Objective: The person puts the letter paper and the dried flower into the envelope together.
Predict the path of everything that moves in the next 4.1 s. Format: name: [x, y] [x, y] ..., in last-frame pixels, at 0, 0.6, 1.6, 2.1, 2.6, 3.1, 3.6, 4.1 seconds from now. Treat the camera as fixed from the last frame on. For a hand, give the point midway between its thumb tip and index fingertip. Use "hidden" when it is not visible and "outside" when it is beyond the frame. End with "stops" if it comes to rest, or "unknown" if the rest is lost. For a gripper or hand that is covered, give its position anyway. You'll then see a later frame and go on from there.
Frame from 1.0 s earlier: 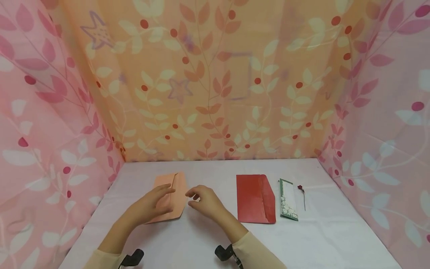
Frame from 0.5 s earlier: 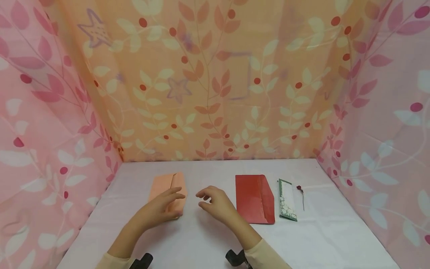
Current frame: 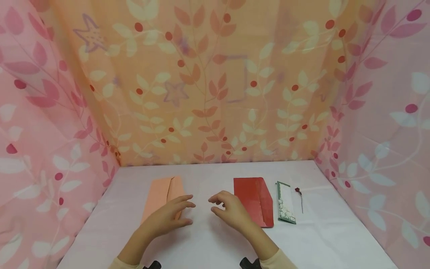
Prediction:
left hand: [192, 216] [195, 221] [199, 225] [204, 221] [222, 211] [244, 206] [257, 199] [262, 204]
right hand: [209, 206] [230, 206] [267, 201] [270, 203] [271, 204] [269, 204] stops

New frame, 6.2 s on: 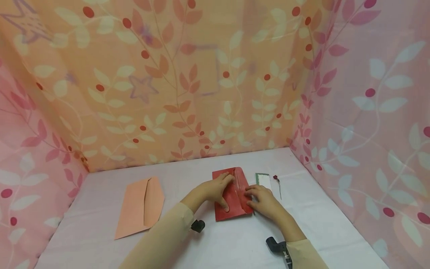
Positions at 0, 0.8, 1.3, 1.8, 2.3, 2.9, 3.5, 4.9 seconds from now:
folded green and white letter paper: [263, 183] [263, 183] [263, 183] [263, 183] [266, 193] [263, 193] [263, 193] [264, 186]
right hand: [245, 199] [250, 192] [262, 188] [268, 193] [269, 198] [269, 196] [268, 195] [271, 187]

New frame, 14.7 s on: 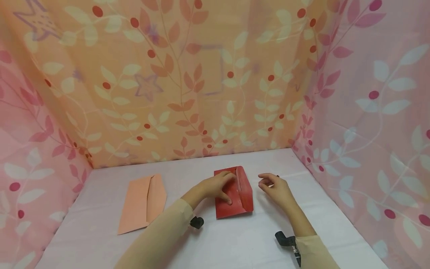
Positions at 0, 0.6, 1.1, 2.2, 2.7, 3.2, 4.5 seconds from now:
dried red flower: [278, 177] [278, 177] [278, 177] [281, 187] [280, 187] [281, 185] hidden
right hand: [259, 182] [276, 179] [282, 182] [281, 187] stops

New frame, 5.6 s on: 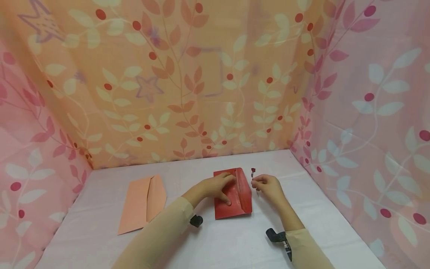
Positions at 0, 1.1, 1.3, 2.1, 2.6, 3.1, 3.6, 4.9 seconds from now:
dried red flower: [253, 180] [239, 185] [237, 185] hidden hidden hidden hidden hidden
right hand: [252, 182] [237, 188] [236, 189] [233, 190] [232, 192] [233, 191] [232, 191] [240, 188]

